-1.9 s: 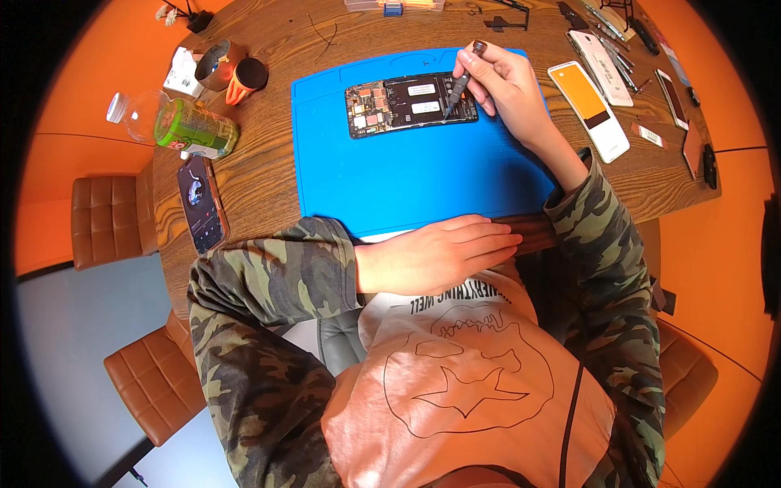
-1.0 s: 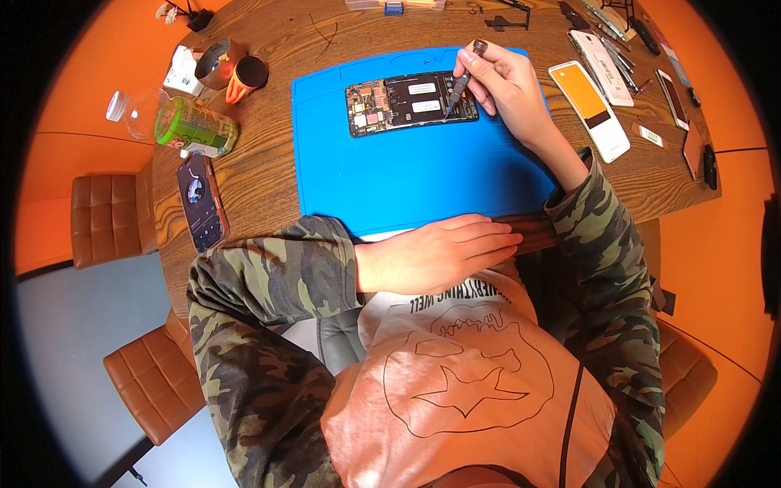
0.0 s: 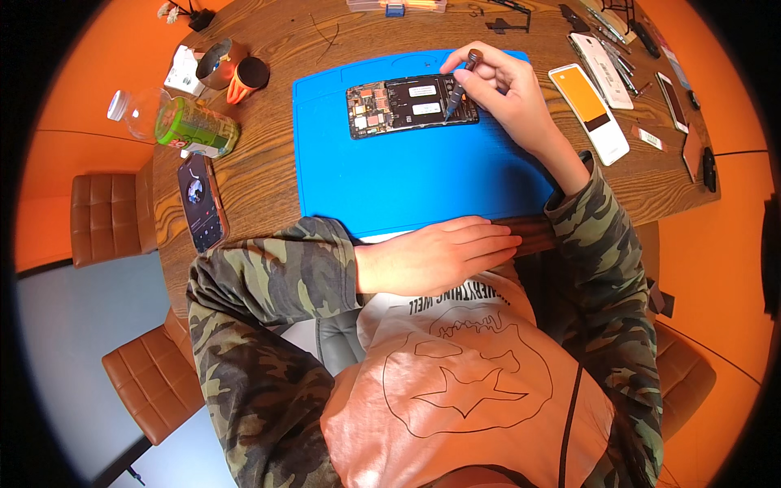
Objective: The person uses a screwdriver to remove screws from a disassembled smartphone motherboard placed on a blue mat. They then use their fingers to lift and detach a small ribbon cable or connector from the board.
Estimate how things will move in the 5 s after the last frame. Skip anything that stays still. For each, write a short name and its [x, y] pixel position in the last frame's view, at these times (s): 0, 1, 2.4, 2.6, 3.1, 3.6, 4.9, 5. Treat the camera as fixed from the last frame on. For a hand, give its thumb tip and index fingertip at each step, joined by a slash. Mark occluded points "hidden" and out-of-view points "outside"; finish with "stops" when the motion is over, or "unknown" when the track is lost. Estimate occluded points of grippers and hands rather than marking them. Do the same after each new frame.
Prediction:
right hand: [444, 78]/[446, 80] [442, 83]/[445, 74] [451, 83]/[445, 70] [453, 83]/[443, 71] [450, 80]/[461, 73] [450, 80]/[447, 60] [442, 97]/[431, 70] [442, 96]/[432, 73]

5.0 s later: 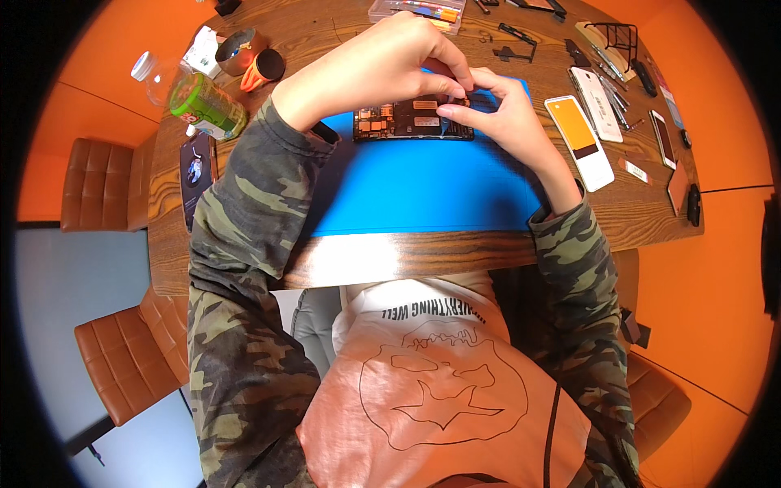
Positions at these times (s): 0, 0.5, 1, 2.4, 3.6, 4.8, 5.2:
dark precision screwdriver: [448, 105] [446, 103] [443, 102] [450, 102] [455, 104] [440, 53] [450, 51]
left hand: [462, 92]/[469, 81] [449, 91]/[451, 82] [456, 87]/[442, 75] [463, 90]/[461, 81] [477, 98]/[476, 80] [440, 43]/[453, 29] [448, 41]/[455, 26]
right hand: [444, 112]/[437, 89] [444, 116]/[436, 96] [436, 115]/[437, 101] [444, 112]/[435, 89] [438, 118]/[436, 107] [440, 56]/[434, 44] [449, 54]/[441, 39]

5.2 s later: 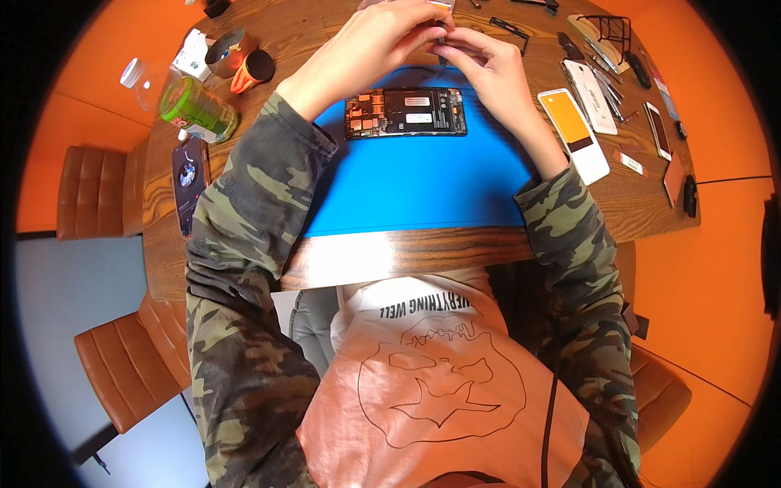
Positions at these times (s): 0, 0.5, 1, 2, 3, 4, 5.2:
dark precision screwdriver: [442, 46] [468, 82] [466, 84] [466, 85] [467, 88] [461, 92] [466, 97]
left hand: [439, 37]/[447, 21] [464, 70]/[470, 54] stops
right hand: [441, 49]/[433, 35] [462, 92]/[455, 75] [459, 94]/[457, 79] [460, 95]/[457, 79] [460, 92]/[458, 77] [452, 92]/[452, 78] unknown

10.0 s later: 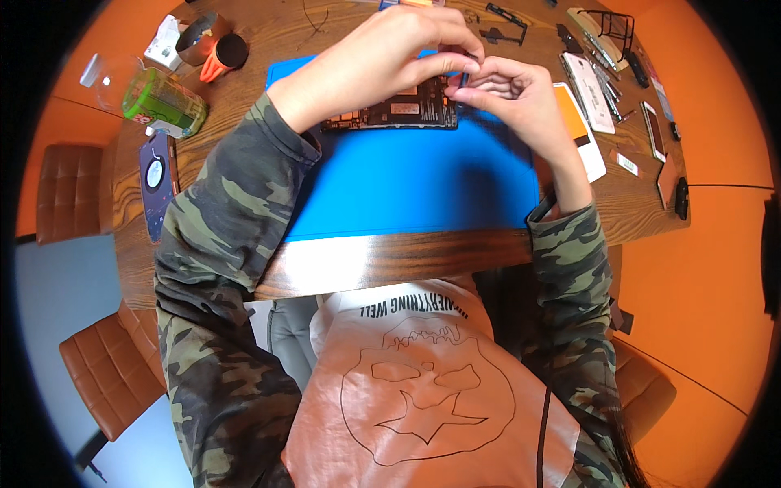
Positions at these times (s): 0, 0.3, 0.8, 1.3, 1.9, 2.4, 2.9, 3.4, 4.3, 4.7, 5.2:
left hand: [467, 69]/[472, 53] [457, 63]/[459, 48] [454, 61]/[457, 45] [450, 61]/[453, 45] [450, 63]/[453, 48] [455, 66]/[460, 47] [458, 66]/[463, 47] [458, 62]/[463, 47] [458, 62]/[464, 46] [466, 70]/[471, 54] [463, 73]/[472, 56]
right hand: [455, 95]/[452, 79] [448, 94]/[446, 73] [443, 94]/[443, 76] [443, 97]/[435, 67] [432, 107]/[433, 73] [456, 95]/[446, 73] [457, 97]/[451, 74] [458, 98]/[450, 74] [459, 97]/[451, 73] [448, 104]/[446, 80] [450, 99]/[453, 85]

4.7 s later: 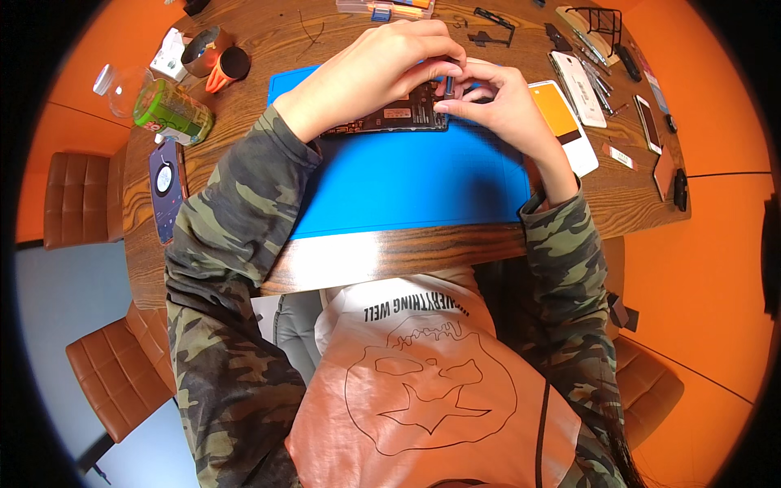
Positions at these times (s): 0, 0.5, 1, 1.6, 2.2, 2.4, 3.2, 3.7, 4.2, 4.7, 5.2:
dark precision screwdriver: [448, 88] [447, 88] [446, 89] [441, 89] [439, 85] [441, 89] [437, 85] [470, 34] [411, 39] [414, 42] [418, 38]
left hand: [451, 73]/[455, 58] [448, 76]/[456, 59] [446, 78]/[453, 58] [440, 78]/[450, 61] [433, 74]/[445, 62] [433, 74]/[446, 62] [432, 76]/[446, 64] [384, 10]/outside [347, 1]/outside [360, 8]/outside [328, 35]/[329, 16]
right hand: [438, 107]/[436, 84] [439, 102]/[442, 88] [441, 106]/[436, 91] [434, 108]/[424, 80] [418, 89]/[414, 71] [428, 87]/[417, 72] [413, 94]/[426, 80] [472, 21]/[457, 16] [410, 28]/[404, 30] [413, 31]/[407, 31] [418, 26]/[410, 31]

